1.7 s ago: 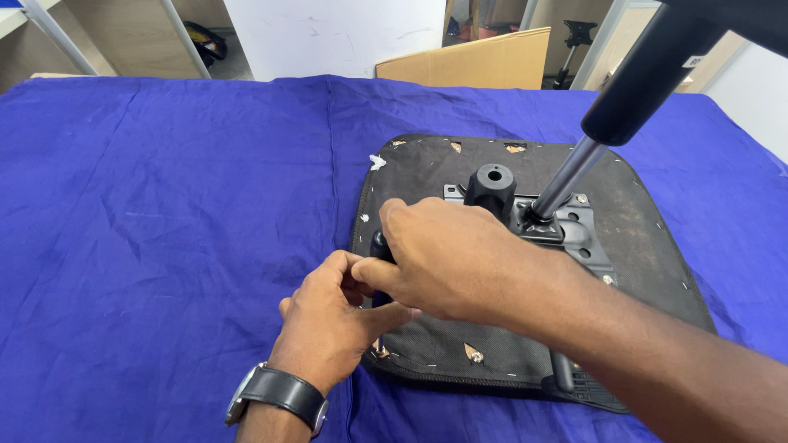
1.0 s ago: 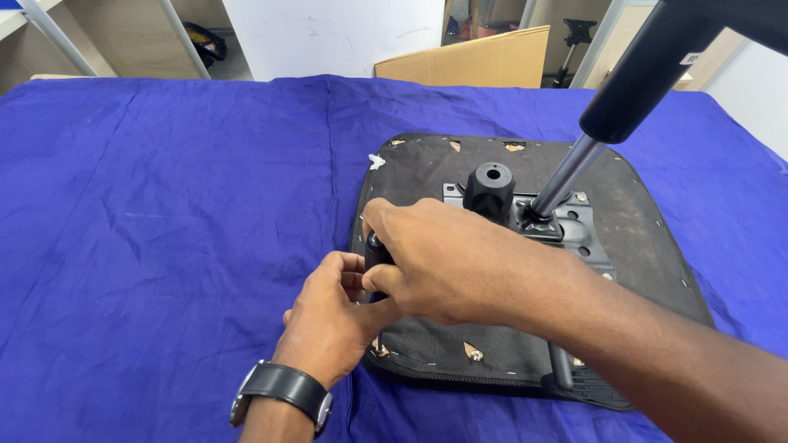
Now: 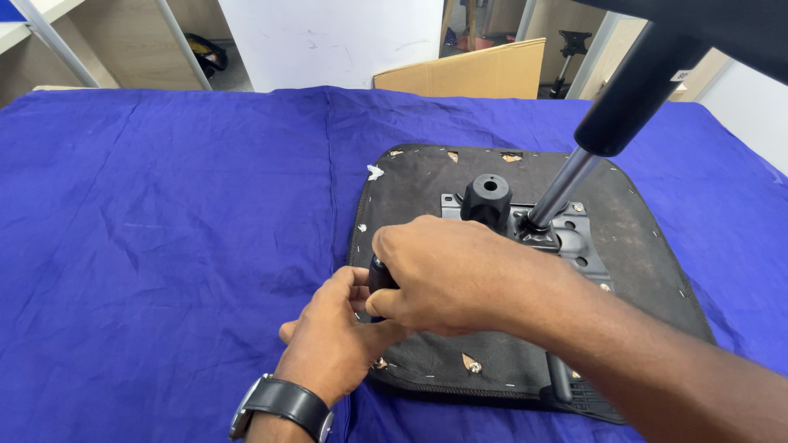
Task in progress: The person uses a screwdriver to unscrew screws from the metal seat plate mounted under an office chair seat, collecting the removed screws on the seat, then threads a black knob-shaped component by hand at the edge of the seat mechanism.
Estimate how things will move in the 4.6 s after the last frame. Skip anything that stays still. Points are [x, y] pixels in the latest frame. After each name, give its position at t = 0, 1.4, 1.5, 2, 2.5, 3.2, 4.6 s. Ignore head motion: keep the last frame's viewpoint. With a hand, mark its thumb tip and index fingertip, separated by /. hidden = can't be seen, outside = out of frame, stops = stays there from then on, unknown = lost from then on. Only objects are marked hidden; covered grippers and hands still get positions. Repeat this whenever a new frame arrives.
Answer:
black-handled screwdriver: [379, 281] [392, 276] [391, 278] [370, 256] [380, 277] [390, 261] [392, 294]
left hand: [421, 319]/[384, 278] [399, 311]/[391, 287] [397, 318]/[391, 280] [406, 313]/[368, 302] [398, 318]/[397, 290] [404, 305]/[392, 288] [422, 315]/[383, 293]
right hand: [374, 306]/[416, 282] [403, 283]/[376, 238] [418, 279]/[405, 253] [341, 273]/[417, 287] [407, 273]/[396, 254] [367, 272]/[371, 235] [372, 267]/[440, 285]

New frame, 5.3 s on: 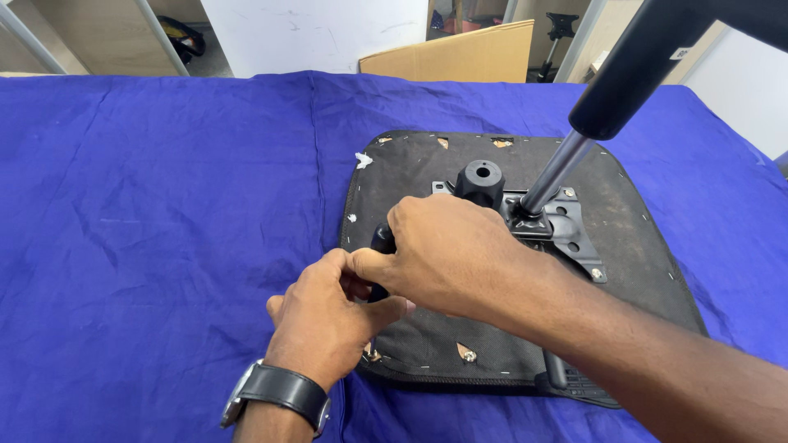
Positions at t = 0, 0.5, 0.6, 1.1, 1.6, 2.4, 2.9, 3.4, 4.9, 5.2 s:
black-handled screwdriver: [383, 245] [375, 262] [377, 278] [363, 253] [350, 253] [341, 256] [363, 255] [385, 247] [355, 265] [354, 265]
left hand: [412, 304]/[372, 284] [397, 306]/[386, 289] [417, 311]/[375, 270] [391, 297]/[386, 280] [396, 299]/[353, 290] [387, 302]/[358, 287] [379, 308]/[380, 285] [406, 296]/[372, 300] [383, 296]/[360, 286] [373, 305]/[366, 286]
right hand: [349, 264]/[421, 273] [384, 265]/[378, 235] [387, 264]/[422, 252] [346, 276]/[349, 225] [316, 281]/[370, 252] [316, 277]/[329, 250] [346, 275]/[328, 226] [349, 269]/[398, 240] [333, 291]/[344, 260] [357, 287]/[343, 237]

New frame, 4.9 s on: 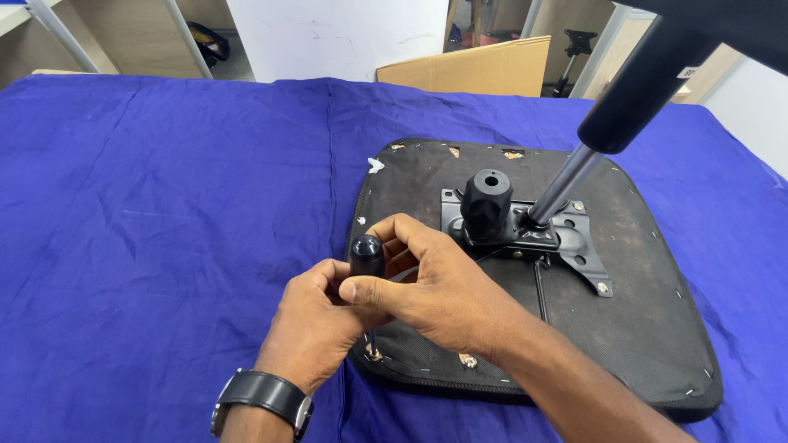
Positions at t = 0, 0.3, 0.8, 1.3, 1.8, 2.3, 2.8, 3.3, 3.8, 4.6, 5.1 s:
black-handled screwdriver: [367, 266] [366, 266] [388, 258] [388, 257] [371, 263] [378, 280] [393, 256] [385, 289] [386, 287] [378, 265] [372, 280]
left hand: [393, 298]/[370, 287] [382, 306]/[376, 288] [393, 303]/[385, 289] [406, 308]/[374, 303] [387, 304]/[383, 278] [391, 300]/[391, 284] [415, 309]/[381, 298] [408, 307]/[379, 278] [400, 304]/[400, 286] [404, 304]/[392, 296] [395, 314]/[378, 299]
right hand: [345, 288]/[357, 260] [369, 285]/[357, 238] [359, 275]/[374, 243] [366, 279]/[395, 262] [352, 291]/[360, 273] [376, 271]/[363, 240] [363, 280]/[404, 258] [371, 272]/[390, 262] [378, 271]/[364, 239] [369, 290]/[377, 269] [348, 309]/[361, 256]

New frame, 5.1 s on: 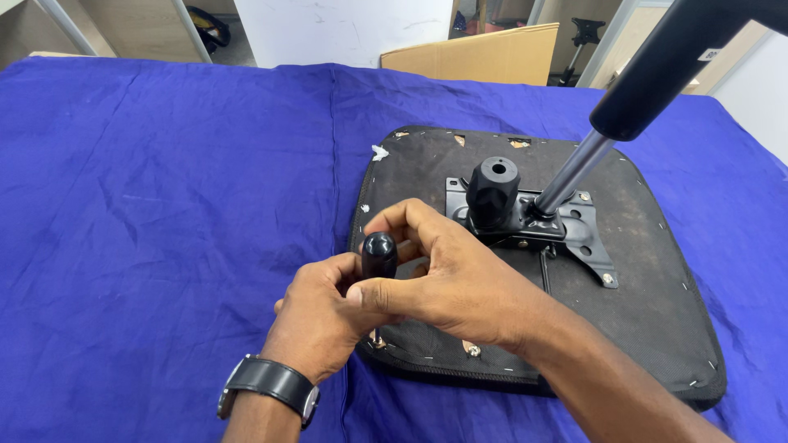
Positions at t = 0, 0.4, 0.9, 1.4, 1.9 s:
black-handled screwdriver: [378, 267] [392, 252] [392, 259] [383, 257] [385, 229]
left hand: [400, 301]/[383, 287] [420, 295]/[385, 268] [408, 288]/[389, 272] [402, 272]/[374, 261] [391, 285]/[381, 263]
right hand: [356, 295]/[368, 242] [369, 280]/[392, 253] [403, 257]/[377, 226] [379, 230]/[368, 226] [375, 236]/[403, 215]

